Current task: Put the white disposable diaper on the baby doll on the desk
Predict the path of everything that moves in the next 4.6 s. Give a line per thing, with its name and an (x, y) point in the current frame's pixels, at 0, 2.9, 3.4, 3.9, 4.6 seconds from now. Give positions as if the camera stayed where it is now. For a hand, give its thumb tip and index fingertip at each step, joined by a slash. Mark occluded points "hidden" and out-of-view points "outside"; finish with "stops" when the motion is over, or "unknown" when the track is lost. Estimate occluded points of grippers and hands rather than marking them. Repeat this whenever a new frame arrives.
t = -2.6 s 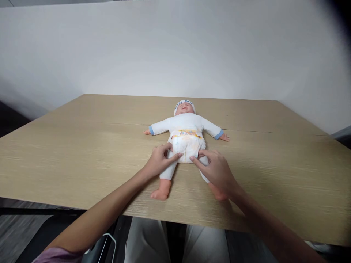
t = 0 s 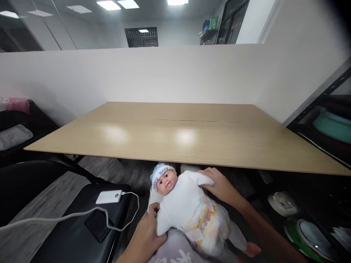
baby doll in white outfit: (192, 208) (183, 197) (181, 196) (180, 197) (194, 191)
white disposable diaper: (211, 226) hidden (197, 176) (194, 165) (194, 165)
left hand: (161, 232)/(162, 209) (222, 239)/(219, 213) (219, 242)/(218, 215) (220, 246)/(220, 221) (159, 192)/(155, 175)

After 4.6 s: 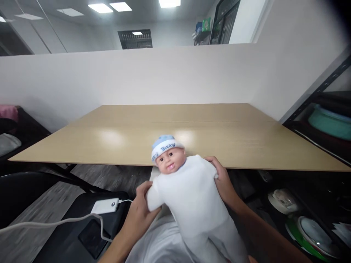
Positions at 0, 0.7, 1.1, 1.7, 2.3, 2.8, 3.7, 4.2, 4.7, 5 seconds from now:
baby doll in white outfit: (195, 201) (188, 163) (183, 138) (180, 118) stops
white disposable diaper: (193, 173) (193, 173) (193, 173) (193, 173) (193, 173) (193, 173) (193, 173) (198, 189) (197, 177) (188, 176)
left hand: (157, 202)/(152, 184) (163, 158)/(159, 152) (165, 136)/(161, 134) (164, 119)/(161, 115) (161, 121)/(160, 116) (159, 121)/(158, 116) (172, 172)/(175, 174) (199, 189)/(199, 193) (192, 197)/(191, 185) (186, 177)/(187, 173)
right hand: (206, 174)/(202, 164) (211, 156)/(213, 154) (202, 136)/(203, 135) (196, 119)/(198, 117) (199, 121)/(200, 115) (200, 120)/(200, 115) (206, 174)/(203, 169) (203, 190)/(204, 190) unknown

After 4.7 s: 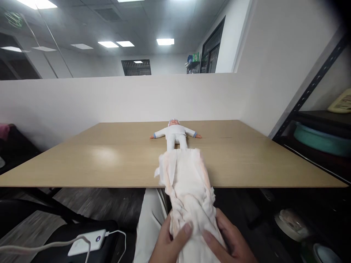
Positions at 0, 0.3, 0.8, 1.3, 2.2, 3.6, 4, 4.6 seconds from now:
baby doll in white outfit: (176, 134) (176, 134) (176, 134) (176, 134) (175, 132) (174, 124) (173, 127) (173, 131)
white disposable diaper: (189, 201) (183, 200) (184, 200) (180, 199) (178, 182) (175, 149) stops
left hand: (187, 225)/(187, 209) (182, 200)/(183, 195) (183, 203)/(184, 198) (175, 205)/(177, 202) (179, 158)/(187, 155) (180, 125)/(181, 120) (176, 139)/(179, 133) (161, 156)/(170, 148)

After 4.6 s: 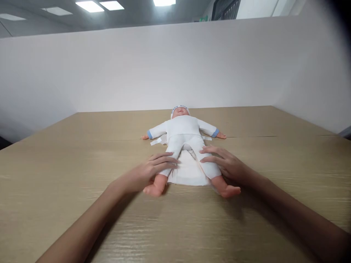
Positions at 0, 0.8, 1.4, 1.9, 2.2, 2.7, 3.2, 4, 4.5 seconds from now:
baby doll in white outfit: (184, 132) (185, 140) stops
white disposable diaper: (187, 168) (187, 168) (189, 151) (183, 135) (185, 146) (185, 151) (187, 155) stops
left hand: (161, 182)/(180, 168) (177, 187)/(181, 169) (177, 148)/(178, 149) (177, 120)/(176, 123) (177, 128)/(176, 133) (173, 140)/(169, 138) (197, 136)/(198, 134) (208, 149)/(203, 138) (204, 149)/(203, 127)
right hand: (214, 161)/(202, 163) (204, 190)/(201, 166) (207, 151)/(200, 153) (192, 120)/(189, 125) (194, 129)/(193, 134) (206, 139)/(207, 135) (211, 152)/(216, 152) (218, 145)/(222, 153) (196, 137)/(197, 138)

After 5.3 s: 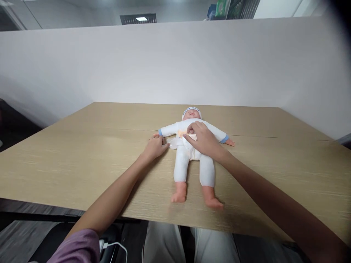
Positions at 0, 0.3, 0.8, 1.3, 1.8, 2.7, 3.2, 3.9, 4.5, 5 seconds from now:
left hand: (169, 144)/(165, 145) (168, 134)/(163, 141) (184, 125)/(182, 133) (181, 134)/(176, 136) (194, 157)/(186, 158) (193, 157)/(188, 157) (193, 156)/(181, 150) (191, 152)/(190, 150) (187, 148)/(184, 151) (184, 147)/(180, 144)
right hand: (186, 135)/(188, 134) (181, 138)/(186, 135) (185, 131)/(191, 135) (198, 134)/(203, 137) (200, 157)/(204, 159) (197, 165)/(198, 162) (200, 158)/(208, 152) (201, 155)/(203, 156) (203, 154)/(206, 156) (209, 149)/(211, 142)

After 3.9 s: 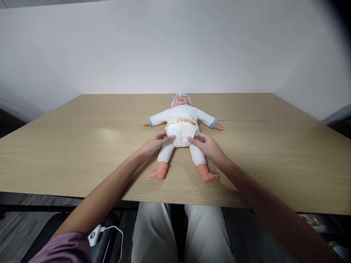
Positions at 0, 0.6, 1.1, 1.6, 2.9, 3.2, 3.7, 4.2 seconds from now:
baby doll in white outfit: (182, 120) (182, 120) (182, 120) (182, 120) (227, 200) outside outside outside
white disposable diaper: (182, 133) (182, 133) (182, 132) (181, 133) (265, 246) outside outside outside
left hand: (176, 136)/(177, 135) (173, 132)/(171, 136) (170, 132)/(167, 129) (166, 132)/(170, 121) (182, 231)/(173, 198) outside outside outside
right hand: (187, 139)/(190, 140) (189, 137)/(192, 140) (194, 132)/(197, 125) (200, 130)/(195, 120) (236, 164)/(227, 148) outside/(218, 249) outside outside/(227, 245)

